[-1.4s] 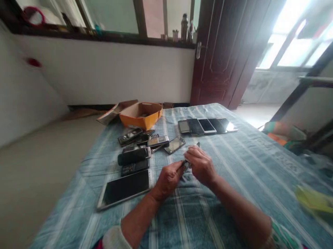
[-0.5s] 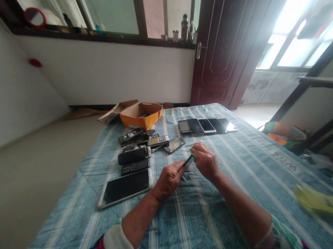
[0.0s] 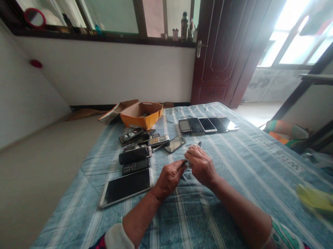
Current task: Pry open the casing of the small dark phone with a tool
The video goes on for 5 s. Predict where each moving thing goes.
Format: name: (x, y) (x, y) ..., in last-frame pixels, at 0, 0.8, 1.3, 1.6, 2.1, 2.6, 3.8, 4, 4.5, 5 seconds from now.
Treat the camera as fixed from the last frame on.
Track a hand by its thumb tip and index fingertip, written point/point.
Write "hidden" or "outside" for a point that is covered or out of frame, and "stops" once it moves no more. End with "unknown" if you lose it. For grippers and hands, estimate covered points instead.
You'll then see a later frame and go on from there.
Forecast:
small white wipe: (188, 163) (193, 155) (189, 163) (199, 152) (199, 148) (201, 147) (199, 148) (191, 158) (199, 149) (195, 154)
left hand: (187, 166)/(190, 167) (188, 167)/(193, 165) stops
right hand: (191, 158)/(183, 161) (197, 152)/(189, 156) (192, 157)/(185, 162) (201, 151)/(195, 157) (199, 150)/(196, 156) (202, 149)/(199, 155) (201, 149)/(198, 155) (191, 157)/(190, 164) (201, 149)/(195, 155) (197, 152)/(191, 157)

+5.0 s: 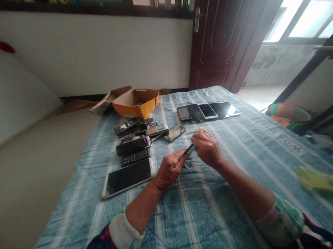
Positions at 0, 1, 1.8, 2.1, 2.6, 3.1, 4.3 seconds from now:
small white wipe: (195, 142) (187, 150) (190, 146) (192, 144) (199, 138) (202, 137) (187, 142)
left hand: (188, 156)/(192, 151) (187, 155)/(190, 155) (187, 155)/(191, 153) (187, 155)/(192, 153) (187, 156)/(192, 154) (188, 157)/(193, 152) (186, 156)/(188, 160)
right hand: (197, 140)/(191, 146) (191, 147)/(183, 151) (192, 144)/(185, 147) (194, 143)/(186, 146) (202, 137)/(192, 136) (205, 137)/(196, 130) (187, 152)/(178, 153)

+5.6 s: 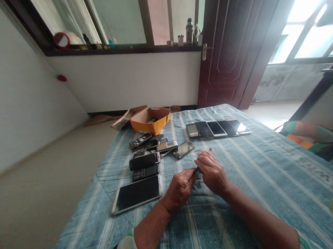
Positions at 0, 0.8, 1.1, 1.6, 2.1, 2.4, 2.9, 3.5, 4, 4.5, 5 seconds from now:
dark slim smartphone: (199, 168) (200, 164) (201, 166) (203, 167) (204, 167) (205, 166) (204, 168) (206, 167) (205, 168) (204, 168) (207, 166)
small white wipe: (201, 158) (198, 159) (206, 151) (209, 151) (210, 151) (213, 157) (209, 152) (213, 157) (212, 152) (208, 153) (215, 157)
right hand: (202, 164)/(193, 167) (197, 169)/(189, 172) (209, 157)/(199, 158) (210, 156)/(201, 156) (212, 155)/(202, 156) (216, 155)/(207, 151) (209, 157)/(201, 160) (216, 154)/(206, 152) (214, 155)/(203, 154) (208, 156)/(200, 161) (217, 155)/(208, 151)

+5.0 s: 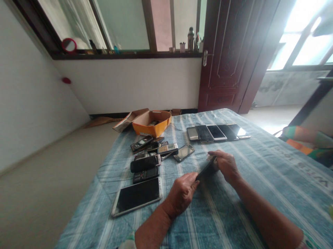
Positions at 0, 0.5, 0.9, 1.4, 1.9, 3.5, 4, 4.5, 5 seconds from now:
dark slim smartphone: (207, 169) (204, 169) (198, 176) (199, 172) (198, 172) hidden (200, 172) (202, 168) (201, 172)
small white wipe: (215, 160) (215, 148) (207, 159) (207, 157) (204, 162) (205, 164) (198, 166) (206, 162) (203, 166)
right hand: (217, 159)/(208, 155) (212, 156)/(203, 160) (196, 170)/(193, 177) (198, 166)/(192, 173) (190, 176)/(183, 178) (187, 180)/(185, 187) (197, 170)/(188, 176) (209, 159)/(197, 161) (190, 179)/(186, 187)

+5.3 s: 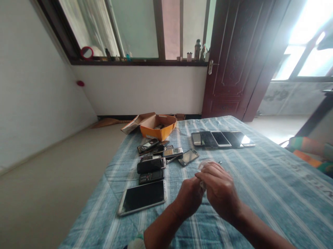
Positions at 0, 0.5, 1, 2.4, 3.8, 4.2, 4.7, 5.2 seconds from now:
small white wipe: (205, 173) (211, 169) (208, 171) (207, 171) (205, 169) (211, 170) (211, 171) (196, 186)
left hand: (205, 183)/(206, 193) (207, 184)/(211, 186) (205, 185)/(207, 191) (205, 185)/(207, 192) (205, 185)/(209, 190) (207, 183)/(211, 184) (207, 184)/(211, 185) (201, 189)/(202, 195)
right hand: (204, 174)/(195, 183) (214, 167)/(204, 171) (200, 179)/(195, 189) (198, 181)/(193, 188) (199, 179)/(193, 184) (215, 164)/(205, 166) (215, 166)/(205, 167) (197, 183)/(193, 188)

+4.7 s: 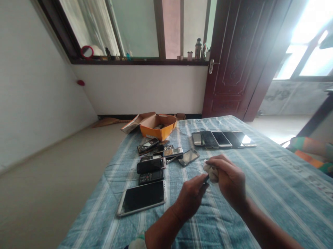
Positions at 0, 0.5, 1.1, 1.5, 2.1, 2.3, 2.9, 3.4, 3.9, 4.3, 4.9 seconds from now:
small white wipe: (212, 172) (197, 187) (199, 186) (200, 185) (214, 174) (202, 183) (199, 188) (207, 179) (212, 174) (206, 179) (208, 177)
left hand: (208, 185)/(211, 185) (202, 190)/(202, 196) (201, 188)/(203, 192) (203, 187)/(203, 191) (206, 188)/(203, 193) (204, 186)/(202, 192) (203, 186)/(204, 190) (206, 188)/(202, 193) stops
right hand: (216, 166)/(206, 168) (197, 184)/(193, 189) (198, 183)/(197, 190) (201, 180)/(197, 185) (215, 168)/(209, 173) (204, 175)/(203, 184) (201, 183)/(196, 184) (211, 175)/(203, 175) (215, 170)/(208, 167) (212, 174)/(203, 173) (209, 173)/(205, 177)

